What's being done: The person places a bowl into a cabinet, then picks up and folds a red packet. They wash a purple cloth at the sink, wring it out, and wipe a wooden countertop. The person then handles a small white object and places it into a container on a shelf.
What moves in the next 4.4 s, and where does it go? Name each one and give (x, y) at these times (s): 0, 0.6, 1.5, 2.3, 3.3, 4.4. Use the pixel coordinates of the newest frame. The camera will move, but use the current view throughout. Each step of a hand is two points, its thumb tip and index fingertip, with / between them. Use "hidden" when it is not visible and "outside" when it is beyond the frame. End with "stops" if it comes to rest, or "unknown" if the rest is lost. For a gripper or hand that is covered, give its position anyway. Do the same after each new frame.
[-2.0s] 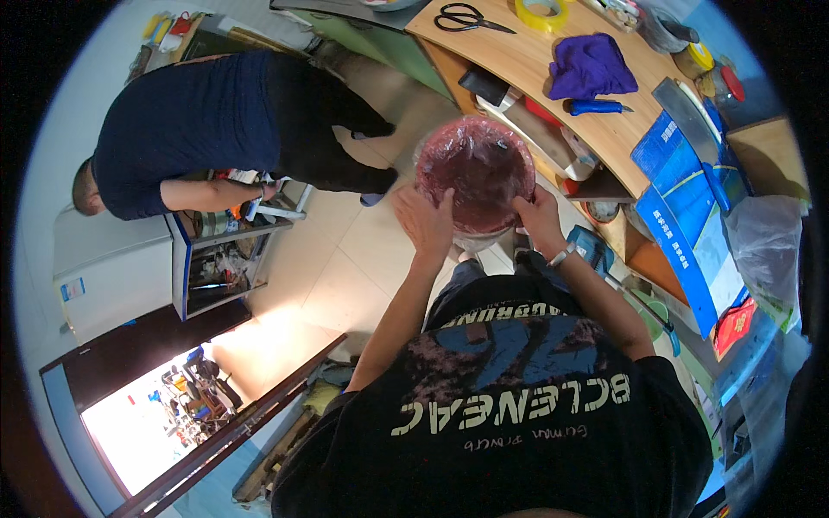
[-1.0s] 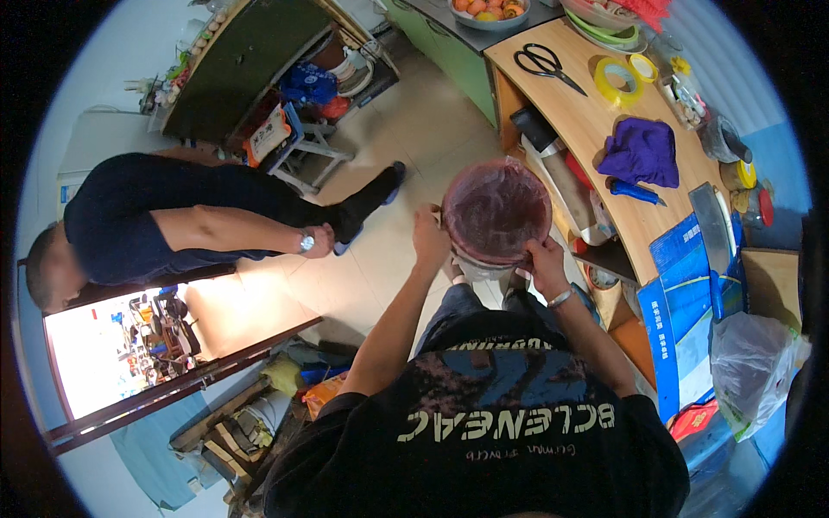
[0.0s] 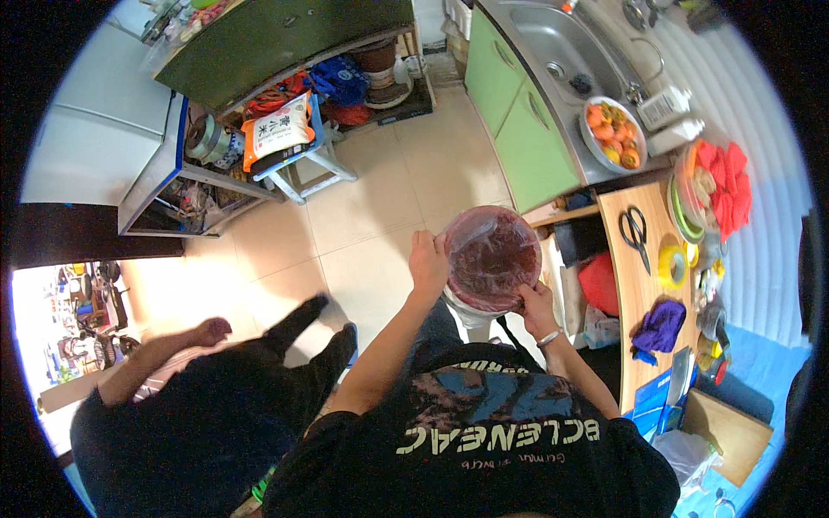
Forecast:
red waste bin with plastic liner: (491, 259) (431, 143) (427, 29) (442, 72) stops
left hand: (443, 234)/(435, 243) (398, 168)/(392, 171) (421, 103)/(422, 102) (366, 142)/(365, 133) (365, 156)/(364, 152) (352, 129)/(354, 123)
right hand: (518, 285)/(514, 277) (483, 209)/(480, 205) (441, 101)/(438, 105) (457, 112)/(458, 112) (450, 92)/(452, 96) (464, 179)/(465, 176)

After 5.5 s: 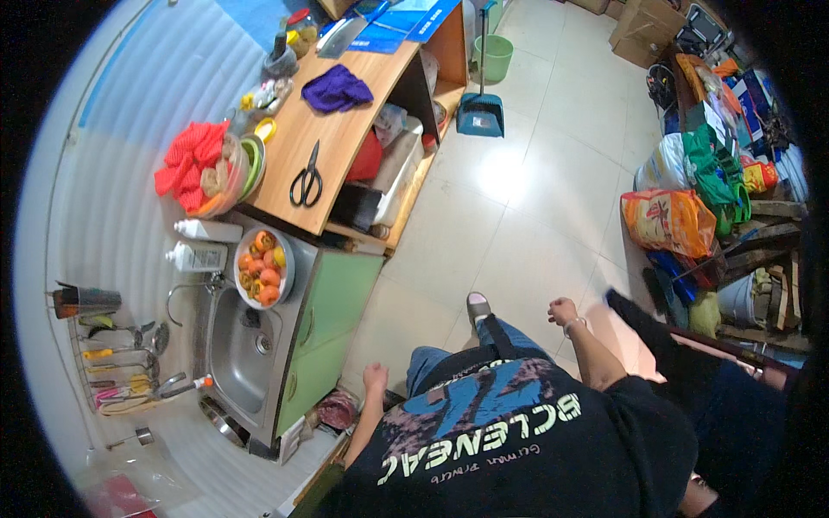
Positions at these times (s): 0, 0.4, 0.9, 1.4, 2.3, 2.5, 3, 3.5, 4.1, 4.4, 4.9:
clear plastic bag: hidden hidden hidden hidden hidden (419, 167) (515, 131) (518, 143) (520, 143) (544, 126) (570, 117)
left hand: (386, 367)/(382, 366) (404, 278)/(396, 271) (388, 155)/(374, 164) (361, 187)/(354, 200) (350, 185)/(337, 189) (417, 171)/(407, 168) (504, 124)/(510, 125) (476, 123)/(475, 132) (515, 129)/(514, 135) (509, 86)/(508, 89) (566, 109)/(564, 111)
right hand: (549, 309)/(549, 305) (561, 295)/(563, 290) (574, 284)/(576, 281) (598, 247)/(597, 244) (583, 232)/(582, 230) (562, 206)/(561, 207) (515, 128)/(512, 129) (522, 147)/(518, 150) (538, 146)/(535, 149) (591, 148)/(587, 151) (600, 160)/(593, 166)

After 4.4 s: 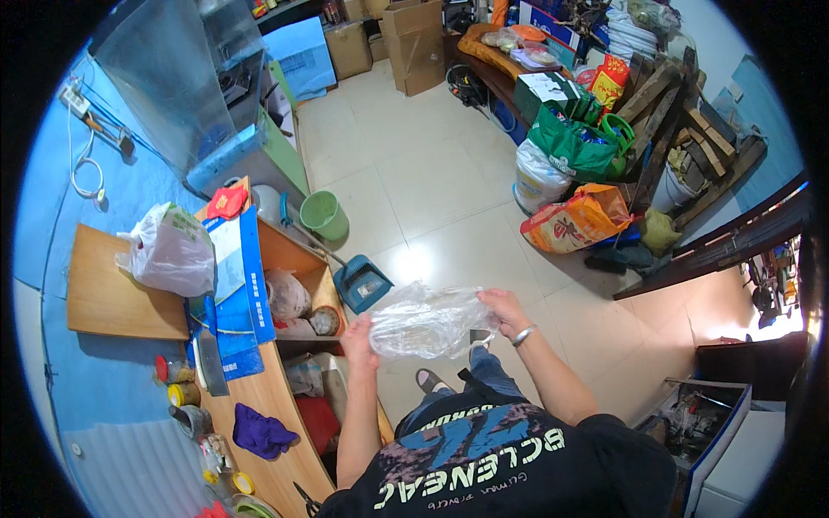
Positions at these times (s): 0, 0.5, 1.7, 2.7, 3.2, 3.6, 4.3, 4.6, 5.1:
clear plastic bag: (427, 322) (448, 279) (489, 193) (368, 114) (335, 140) (315, 159) (309, 204) (313, 198) (322, 199)
green waste bin: (324, 215) (324, 215) (324, 215) (324, 215) (324, 215) (324, 215) (324, 215) (338, 210) (344, 208)
left hand: (369, 314)/(371, 318) (431, 286)/(430, 284) (428, 224)/(426, 211) (358, 185)/(350, 172) (357, 208)/(346, 208) (359, 216)/(345, 219) (351, 235)/(335, 238) (363, 225)/(346, 229) (358, 230)/(342, 237)
right hand: (479, 294)/(478, 300) (495, 293)/(494, 305) (519, 201)/(517, 195) (426, 125)/(410, 129) (373, 132)/(359, 139) (345, 153)/(334, 159) (331, 197)/(318, 204) (343, 196)/(327, 202) (343, 198)/(339, 204)

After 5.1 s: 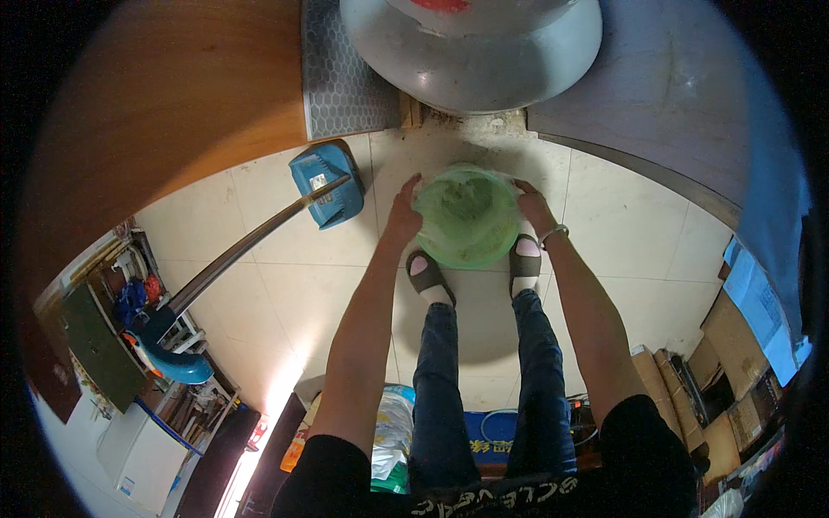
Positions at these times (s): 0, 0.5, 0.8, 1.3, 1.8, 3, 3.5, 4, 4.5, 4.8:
clear plastic bag: (466, 212) (467, 225) (472, 229) (463, 212) (458, 203) (430, 178) stops
green waste bin: (466, 216) (468, 228) (470, 229) (464, 213) (460, 203) (431, 176) stops
left hand: (417, 216)/(421, 177) (412, 249)/(399, 239) (441, 280)/(443, 262) (433, 259)/(430, 254) (431, 256)/(427, 237) (374, 363)/(357, 348) (331, 360)/(321, 350) (319, 372)/(305, 362) (174, 270)/(179, 222) (135, 230)/(128, 199)
right hand: (517, 202)/(517, 182) (516, 245)/(508, 222) (512, 277)/(505, 253) (500, 256)/(499, 254) (489, 249)/(494, 238) (621, 338)/(625, 312) (610, 324)/(609, 306) outside outside (240, 36)/outside

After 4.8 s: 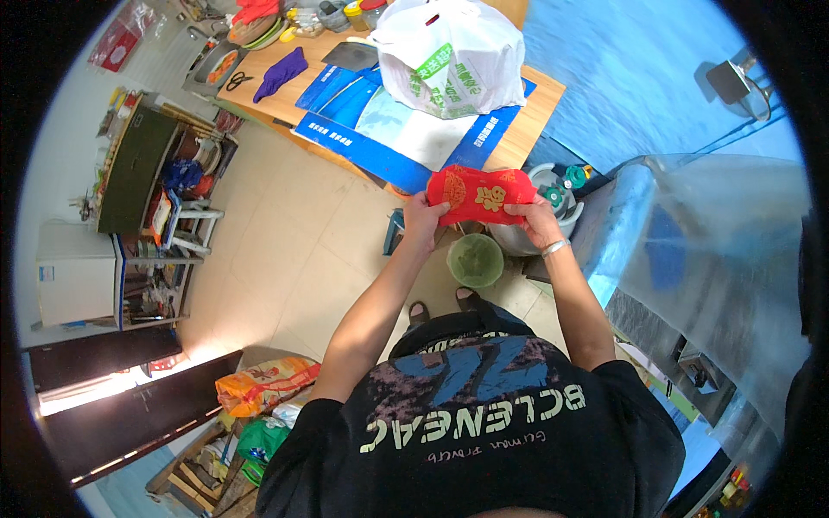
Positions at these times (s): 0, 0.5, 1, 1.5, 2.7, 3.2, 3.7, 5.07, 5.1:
stack of red envelopes: (481, 196) (483, 185) (413, 205) (320, 315) (307, 462) (324, 477) (333, 507) (336, 494) (337, 495)
left hand: (448, 198)/(446, 188) (451, 190)/(445, 178) (407, 230)/(394, 210) (345, 302)/(327, 289) (334, 425)/(307, 414) (347, 441)/(320, 433) (331, 453)/(321, 442) stops
right hand: (507, 203)/(508, 188) (510, 186)/(514, 169) (449, 218)/(451, 196) (379, 260)/(379, 258) (315, 358)/(316, 359) (288, 353)/(289, 347) (301, 449)/(296, 438) (310, 435)/(297, 423) (312, 438)/(298, 426)

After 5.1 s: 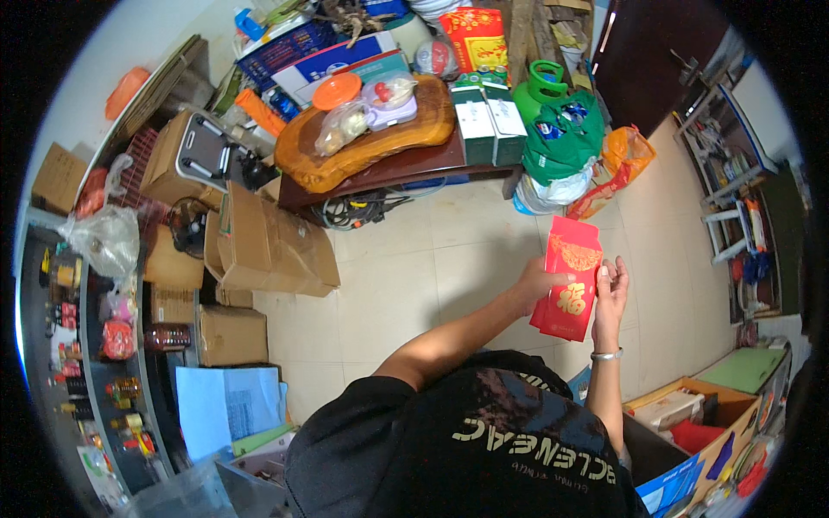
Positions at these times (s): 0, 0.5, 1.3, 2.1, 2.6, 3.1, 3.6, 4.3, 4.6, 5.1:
stack of red envelopes: (569, 280) (590, 280) (496, 234) (520, 279) (630, 488) (577, 514) outside stops
left hand: (575, 279)/(580, 266) (592, 277)/(591, 257) (526, 262)/(521, 245) (479, 240)/(489, 237) (531, 250)/(531, 252) (520, 277)/(522, 280) (483, 288)/(485, 285) (429, 339)/(425, 342) (501, 281)/(497, 277) (637, 206)/(637, 206)
right hand: (601, 269)/(612, 256) (618, 271)/(586, 261) (527, 285)/(524, 268) (519, 299)/(526, 285) (606, 472)/(612, 468) (590, 506)/(596, 497) (613, 416)/(597, 413) (595, 377)/(593, 377) (605, 352)/(603, 350) (668, 410)/(666, 417)

